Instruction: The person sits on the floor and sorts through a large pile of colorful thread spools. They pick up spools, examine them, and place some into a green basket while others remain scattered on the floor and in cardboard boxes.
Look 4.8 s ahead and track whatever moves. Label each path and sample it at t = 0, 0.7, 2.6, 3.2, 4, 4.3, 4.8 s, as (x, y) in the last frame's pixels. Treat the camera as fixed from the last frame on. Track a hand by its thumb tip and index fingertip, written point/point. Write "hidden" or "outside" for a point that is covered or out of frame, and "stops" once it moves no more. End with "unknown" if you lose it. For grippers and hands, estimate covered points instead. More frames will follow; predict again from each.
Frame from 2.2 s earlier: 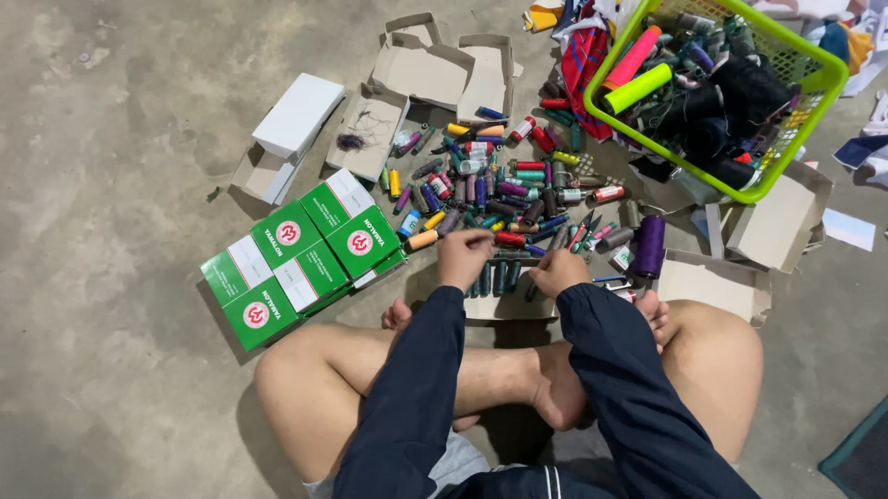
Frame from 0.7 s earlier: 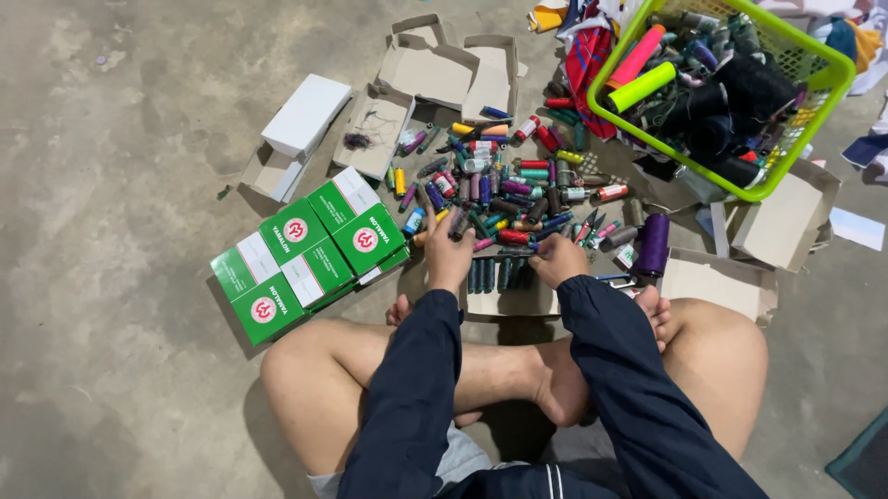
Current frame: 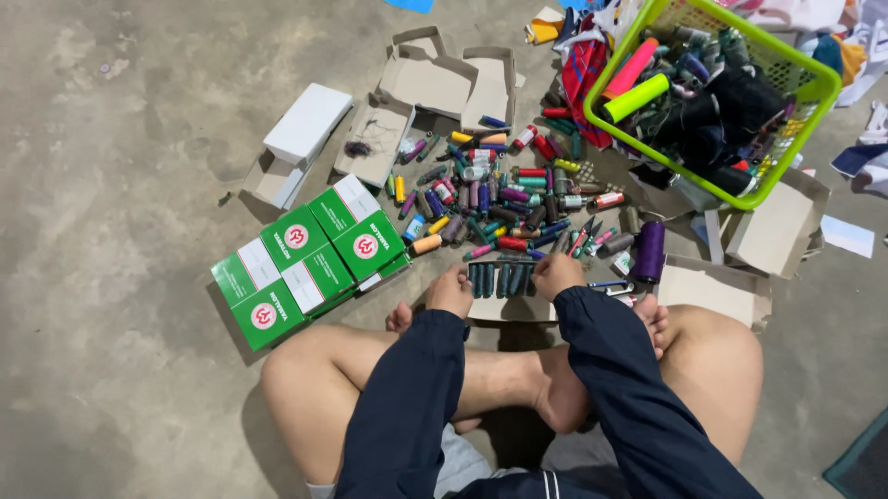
left hand: (468, 284)/(466, 271) (464, 286)/(454, 273) (568, 313)/(552, 267) (451, 272)/(434, 266) (456, 275)/(453, 272) (456, 268)/(452, 271) (486, 250)/(474, 257)
right hand: (533, 276)/(535, 275) (522, 288)/(516, 278) (533, 261)/(514, 296) (545, 267)/(555, 247) (545, 278)/(548, 269) (548, 277)/(552, 267) (550, 268)/(554, 259)

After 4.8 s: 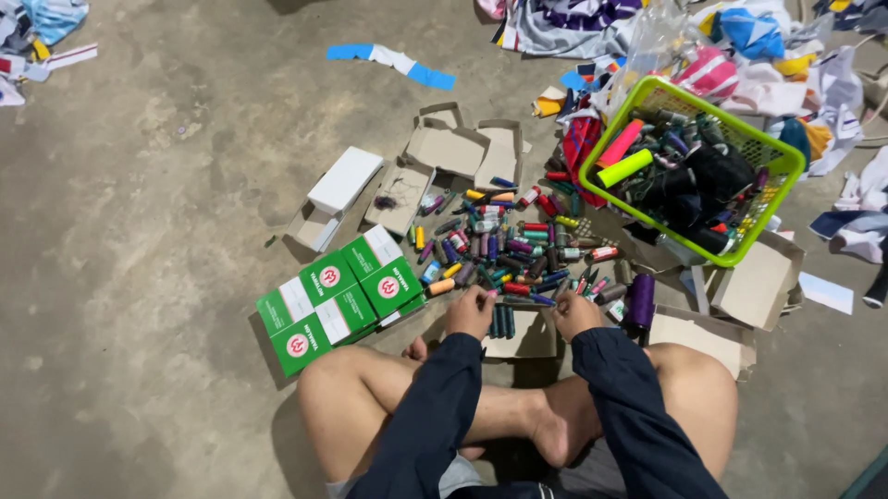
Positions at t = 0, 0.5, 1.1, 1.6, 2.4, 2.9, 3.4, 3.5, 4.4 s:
left hand: (495, 294)/(485, 299) (514, 259)/(512, 246) (487, 254)/(482, 254) (509, 298)/(503, 301) (480, 284)/(480, 285) (472, 293)/(472, 290) (479, 283)/(482, 265) (475, 281)/(481, 264) (494, 280)/(498, 268)
right hand: (554, 311)/(558, 303) (554, 305)/(553, 298) (565, 306)/(555, 296) (557, 316)/(553, 307) (548, 313)/(545, 309) stops

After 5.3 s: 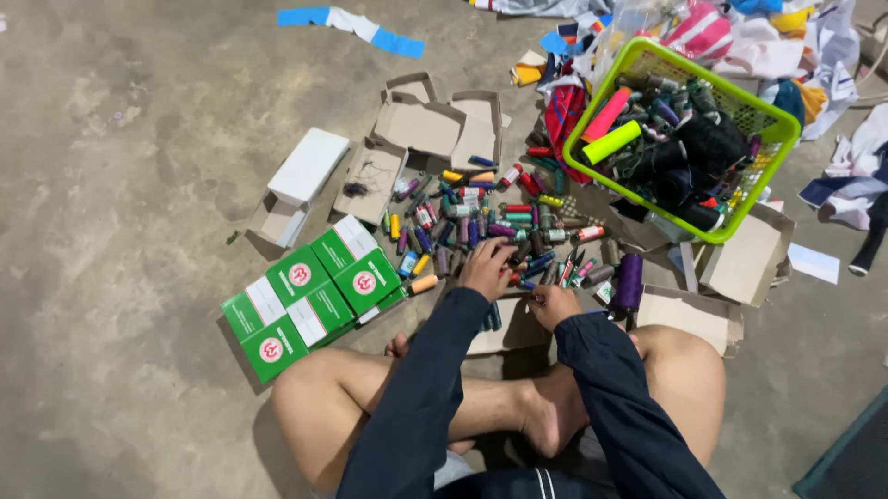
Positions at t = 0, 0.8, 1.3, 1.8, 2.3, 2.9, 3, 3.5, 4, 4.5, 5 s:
dark gray thread spool: hidden hidden hidden (577, 270) (576, 272) (513, 263) (508, 280) (531, 257) (544, 251) stops
left hand: (507, 269)/(513, 250) (517, 251)/(519, 233) (526, 263)/(523, 252) (544, 232)/(544, 212) (542, 236)/(539, 223) (491, 269)/(493, 257) (500, 281)/(502, 271) (512, 255)/(517, 252) (476, 248)/(472, 221) (464, 259)/(449, 234) (482, 258)/(477, 244)
right hand: (531, 304)/(532, 295) (535, 292)/(543, 281) (541, 282)/(552, 267) (564, 268)/(574, 259) (565, 268)/(573, 259) (529, 283)/(531, 259) (526, 287)/(525, 262) (541, 268)/(544, 259) (553, 260)/(563, 251) (559, 262)/(578, 236) (550, 268)/(553, 258)

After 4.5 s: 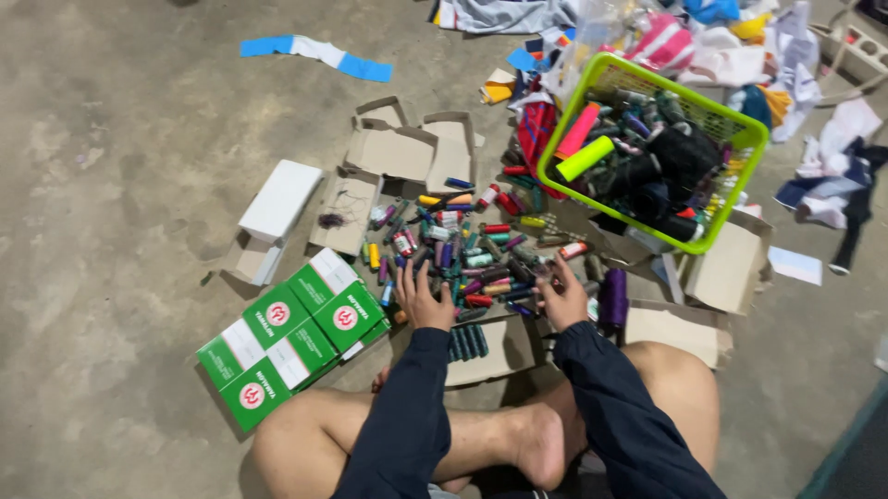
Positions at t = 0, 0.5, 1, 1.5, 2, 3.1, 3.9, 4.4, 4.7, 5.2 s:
black thread snips: hidden (562, 336) (562, 336) (562, 336) (562, 336) (562, 336) (563, 313) (600, 330) (622, 326) (642, 320)
left hand: (445, 285)/(427, 261) (462, 283)/(457, 269) (455, 281)/(456, 268) (460, 291)/(461, 286) (433, 314)/(435, 306) (555, 322)/(559, 314) (554, 328)/(553, 315) (608, 343)/(610, 335) (631, 326)/(632, 300) (678, 215)/(675, 199)
right hand: (540, 282)/(557, 254) (532, 287)/(534, 277) (540, 283)/(540, 276) (540, 286)/(538, 280) (551, 288)/(548, 281) (657, 333)/(655, 326) (649, 321)/(646, 316) (617, 340)/(620, 315) (625, 329)/(625, 313) (637, 321)/(653, 305)

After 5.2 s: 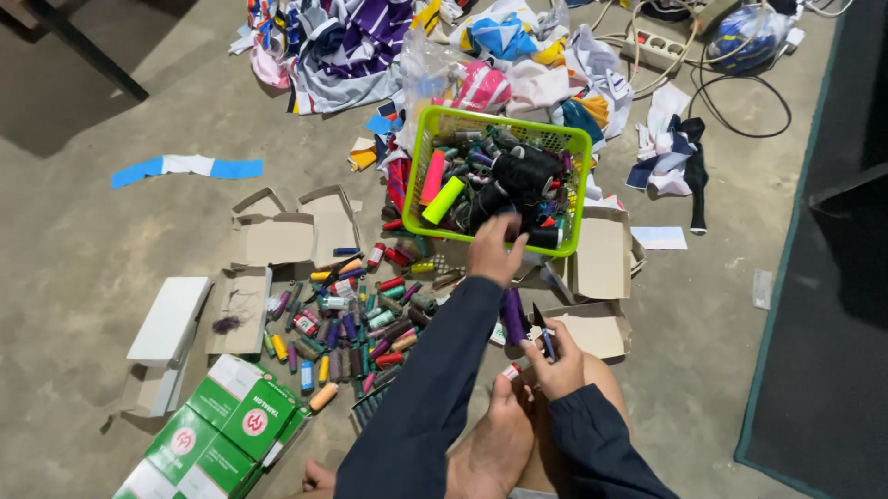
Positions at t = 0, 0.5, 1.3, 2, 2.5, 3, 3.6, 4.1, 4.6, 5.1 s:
black thread snips: (542, 335) (554, 333) (557, 332) (549, 333) (550, 333) (551, 330) (531, 228) (550, 236) (568, 236) (569, 239)
left hand: (525, 235)/(518, 222) (453, 194)/(455, 188) (460, 193)/(461, 192) (468, 193)/(465, 200) (474, 250)/(468, 254) (491, 221)/(478, 204) (504, 248)/(502, 244) (453, 214)/(447, 196) (450, 160)/(441, 151) (465, 141)/(455, 134)
right hand: (527, 342)/(537, 322) (538, 327)/(554, 316) (543, 326)/(548, 318) (536, 325)/(533, 315) (535, 324)/(530, 315) (528, 325)/(538, 320) (510, 218)/(517, 208) (526, 220)/(533, 217) (547, 213)/(549, 215) (549, 213)/(549, 216)

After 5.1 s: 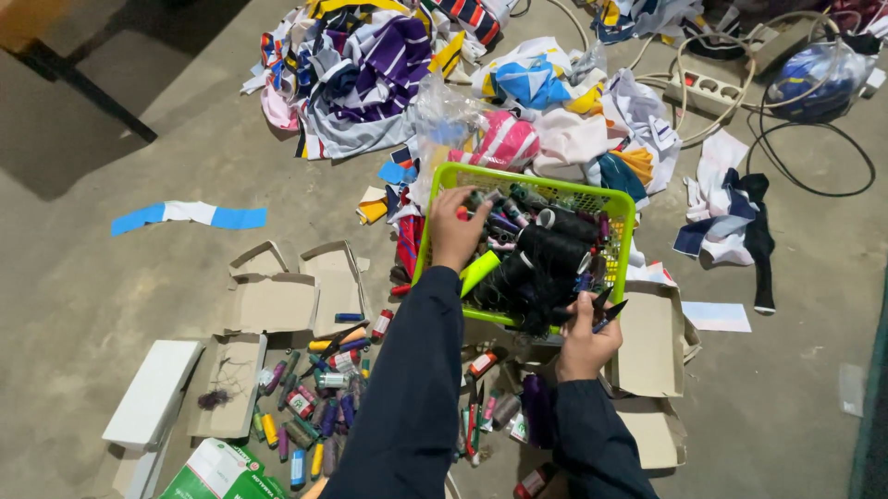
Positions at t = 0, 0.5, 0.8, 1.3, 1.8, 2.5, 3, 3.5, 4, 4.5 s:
black thread snips: (605, 310) (609, 312) (612, 310) (618, 313) (523, 401) (496, 457) outside (566, 461) (539, 460) (526, 461)
light teal thread spool: (479, 202) (447, 203) (442, 209) (414, 283) (327, 481) outside outside (549, 419) (517, 443) (491, 489)
left hand: (486, 206)/(474, 197) (451, 202)/(449, 186) (444, 208)/(443, 198) (405, 289)/(408, 272) outside/(315, 479) outside outside outside (477, 491)/outside (470, 473)/(476, 476)
right hand: (585, 293)/(585, 296) (588, 294)/(589, 298) (593, 294)/(591, 297) (602, 295)/(597, 299) (536, 386)/(517, 368) (503, 481)/(490, 447) outside (558, 430)/(544, 439) (529, 438)/(519, 468) (505, 471)/(511, 482)

